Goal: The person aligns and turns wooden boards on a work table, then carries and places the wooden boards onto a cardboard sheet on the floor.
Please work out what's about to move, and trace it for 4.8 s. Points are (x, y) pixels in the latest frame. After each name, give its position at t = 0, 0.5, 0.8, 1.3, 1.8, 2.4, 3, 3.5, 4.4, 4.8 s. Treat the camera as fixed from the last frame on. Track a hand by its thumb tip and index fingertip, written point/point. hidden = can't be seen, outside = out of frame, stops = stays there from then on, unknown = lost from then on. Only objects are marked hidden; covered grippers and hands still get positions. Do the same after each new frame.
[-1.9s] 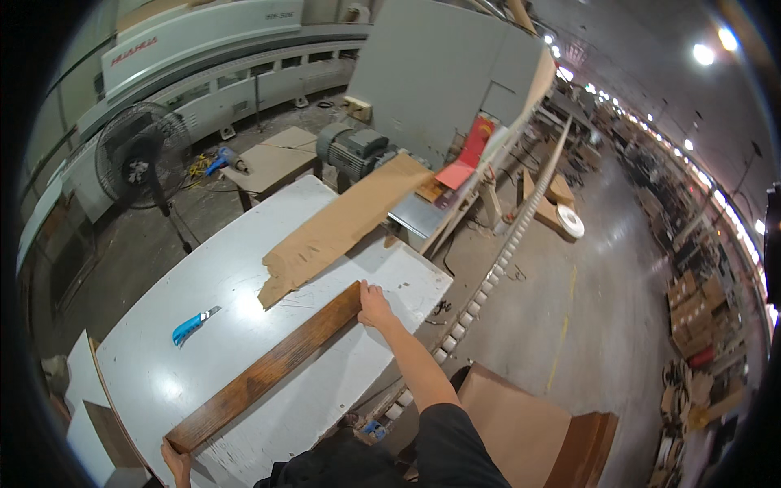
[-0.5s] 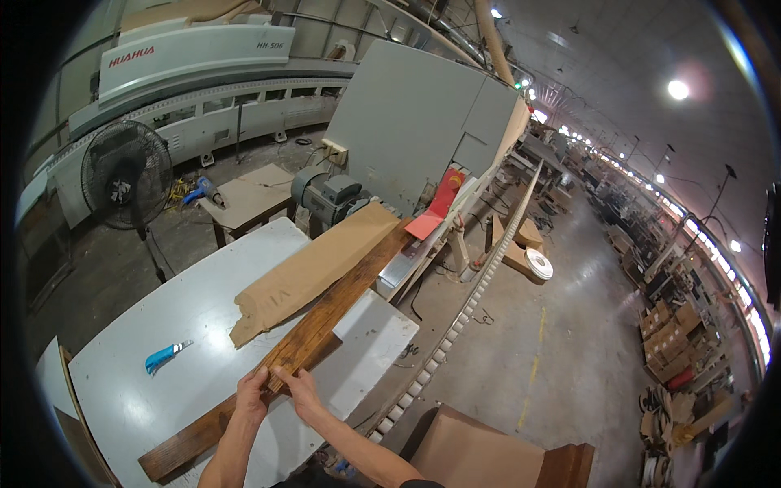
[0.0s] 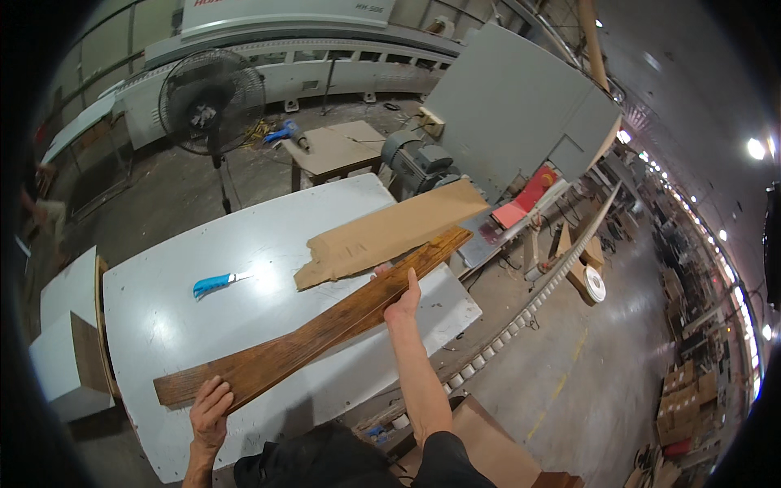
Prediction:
brown wooden board: (339, 323) (301, 350) (281, 358) (278, 349) (274, 351) (284, 351) (284, 351) (282, 350) (281, 351) (240, 364)
brown wooden board: hidden hidden hidden hidden hidden hidden hidden hidden (463, 238) (452, 251)
left hand: (228, 403)/(232, 395) (169, 418)/(165, 405) (158, 399)/(164, 399) (155, 389)/(157, 386) (171, 397)/(164, 391) (170, 399)/(166, 394) (167, 407)/(160, 391) (168, 402)/(160, 390) (175, 391)/(170, 380) (269, 346)/(267, 338)
right hand: (414, 269)/(395, 264) (437, 277)/(425, 268) (401, 298)/(401, 301) (399, 307)/(398, 313) (341, 368)/(340, 332) (390, 300)/(402, 285) (401, 315)/(402, 293) (401, 313)/(401, 295) (458, 249)/(447, 255) (412, 277)/(410, 282)

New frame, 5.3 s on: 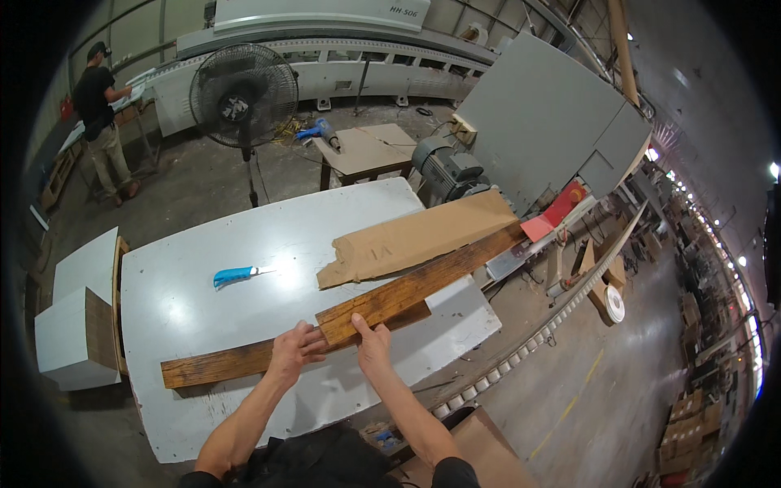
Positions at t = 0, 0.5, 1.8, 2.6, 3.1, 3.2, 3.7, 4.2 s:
brown wooden board: (421, 283) (359, 324) (298, 348) stops
left hand: (308, 326)/(315, 328) (239, 393)/(239, 373) (172, 371)/(171, 376) (170, 370)/(161, 367) (148, 382)/(147, 382) (145, 389)/(144, 388) (157, 385)/(155, 380) (165, 378)/(163, 372)
right hand: (355, 317)/(356, 315) (441, 269)/(420, 274) (420, 299)/(418, 305) (419, 299)/(418, 301) (444, 295)/(438, 299) (451, 293)/(445, 298) (465, 289)/(456, 293) (478, 270)/(464, 273)

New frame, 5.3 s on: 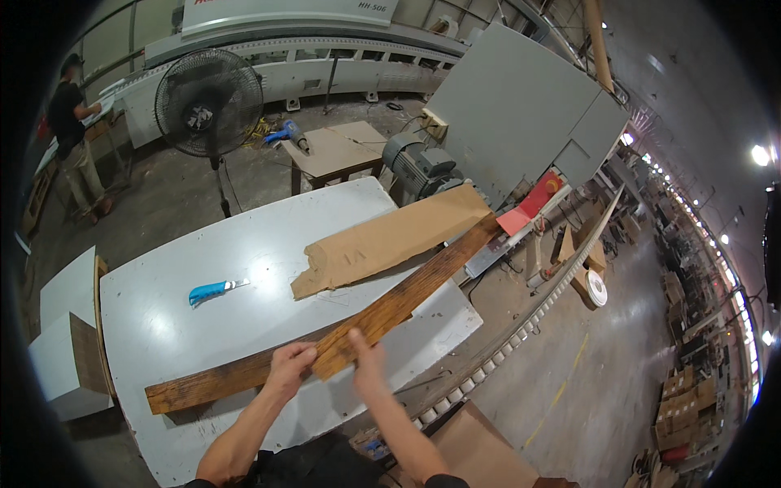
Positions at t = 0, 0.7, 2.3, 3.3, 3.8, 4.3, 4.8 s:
brown wooden board (stack): (409, 294) (269, 363) (150, 409) (224, 463) hidden hidden hidden
left hand: (312, 353)/(314, 347) (147, 392)/(141, 381) (119, 435)/(96, 403) unknown
right hand: (359, 329)/(364, 319) (424, 299)/(426, 304) (310, 393)/(325, 359) (341, 443)/(321, 440) outside unknown

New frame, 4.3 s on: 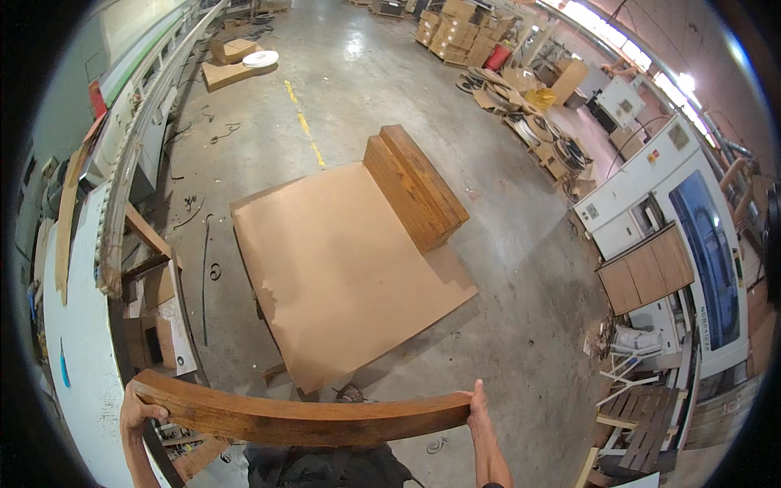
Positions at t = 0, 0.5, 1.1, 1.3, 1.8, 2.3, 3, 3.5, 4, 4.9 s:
brown wooden board (stack): (305, 422) (331, 304) (358, 149) (376, 144) (391, 146) (394, 157) (403, 168) (402, 168) (399, 161) (392, 137)
left hand: (171, 417)/(162, 385) (217, 267)/(214, 253) (281, 113)/(282, 117) (310, 101)/(310, 106) (352, 111)/(352, 115) (367, 129)/(368, 134) (373, 132)/(370, 138) (375, 133)/(374, 138) (377, 134)/(375, 140) (391, 143)/(384, 152)
right hand: (482, 380)/(453, 392) (485, 329)/(458, 343) (478, 239)/(473, 249) (469, 237)/(470, 247) (449, 229)/(451, 241) (434, 222)/(436, 239) (439, 223)/(441, 235) (438, 232)/(441, 244) (445, 236)/(443, 247) (414, 138)/(411, 151)

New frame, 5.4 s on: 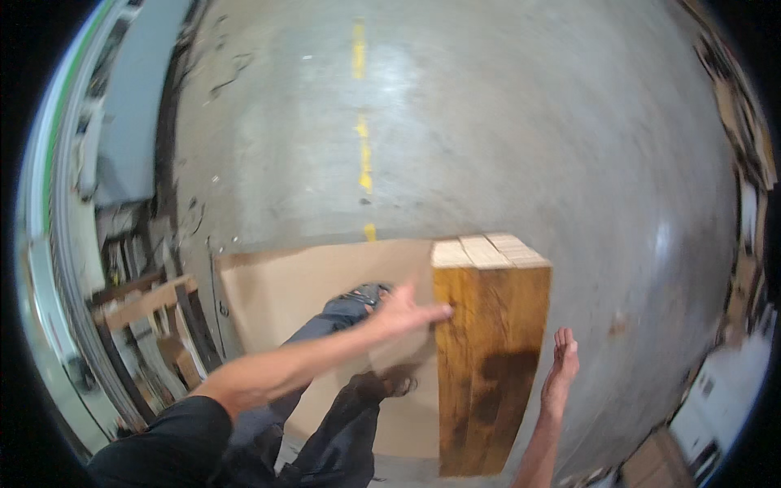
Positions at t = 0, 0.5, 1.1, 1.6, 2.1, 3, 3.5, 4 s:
brown wooden board (stack): (454, 366) (431, 364) (444, 420) (443, 419) (446, 417) (439, 384) (440, 383) (454, 384)
left hand: (445, 307)/(418, 266) (435, 275)/(434, 246) (513, 423)/(545, 397) (482, 448)/(500, 421) (549, 322)/(562, 284) (436, 286)/(443, 250) (438, 270)/(442, 247) (447, 320)/(447, 297)
right hand: (553, 350)/(538, 335) (434, 485)/(418, 463) (442, 446)/(440, 423) (447, 449)/(437, 418) (431, 466)/(430, 452) (445, 460)/(445, 448) (445, 463)/(441, 453) (547, 382)/(550, 365)

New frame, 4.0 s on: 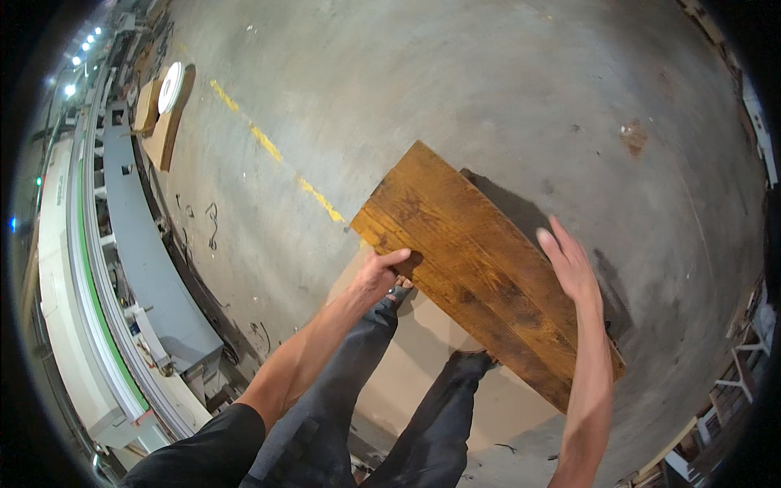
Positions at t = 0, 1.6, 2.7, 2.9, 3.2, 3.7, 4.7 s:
brown wooden board (stack): (458, 305) (433, 300) hidden hidden hidden hidden hidden
left hand: (405, 253)/(406, 238) (395, 240)/(415, 240) outside outside outside outside outside
right hand: (544, 235)/(557, 221) (511, 163)/(507, 178) (346, 454)/(358, 432) outside/(294, 478) outside outside outside

